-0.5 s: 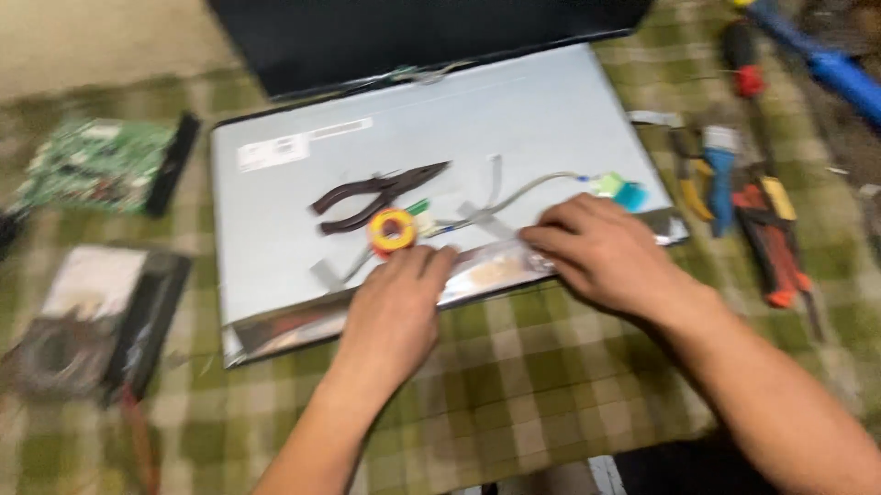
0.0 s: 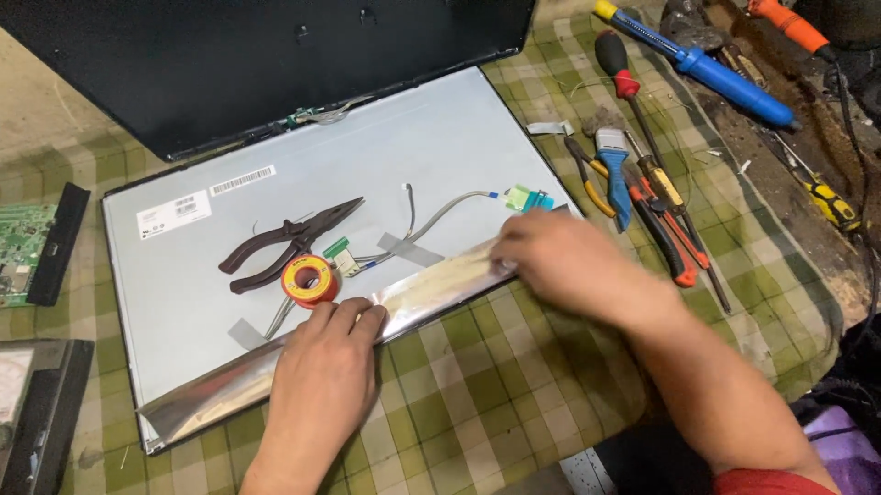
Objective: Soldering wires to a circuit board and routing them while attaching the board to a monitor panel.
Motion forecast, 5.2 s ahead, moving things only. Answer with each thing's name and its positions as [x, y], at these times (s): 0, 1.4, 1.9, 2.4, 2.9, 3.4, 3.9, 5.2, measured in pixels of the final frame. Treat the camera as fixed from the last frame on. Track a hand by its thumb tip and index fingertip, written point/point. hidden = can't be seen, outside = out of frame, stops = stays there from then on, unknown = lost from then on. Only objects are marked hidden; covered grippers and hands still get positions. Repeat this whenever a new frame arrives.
orange and yellow solder spool: [308, 282] [299, 281] [360, 210] stops
long silver foil shield strip: [379, 316] [381, 334] [343, 352] [368, 342] [375, 334] [368, 341] [385, 334] [382, 330]
short gray tape strip: [249, 336] [249, 336] [249, 336] [249, 336] [245, 345] [230, 348] [232, 358] [261, 363]
left hand: [359, 346]/[377, 310] [318, 430]/[290, 381] [284, 437]/[265, 394] [293, 436]/[275, 403] [298, 434]/[290, 406] [311, 425]/[277, 397] [254, 453]/[220, 383] [461, 344]/[452, 297]
right hand: [519, 258]/[492, 267] [276, 317]/[252, 289] [267, 338]/[259, 331] [265, 363]/[273, 350] [254, 361]/[277, 355] [223, 381]/[224, 353] [264, 387]/[265, 384] [456, 258]/[457, 251]

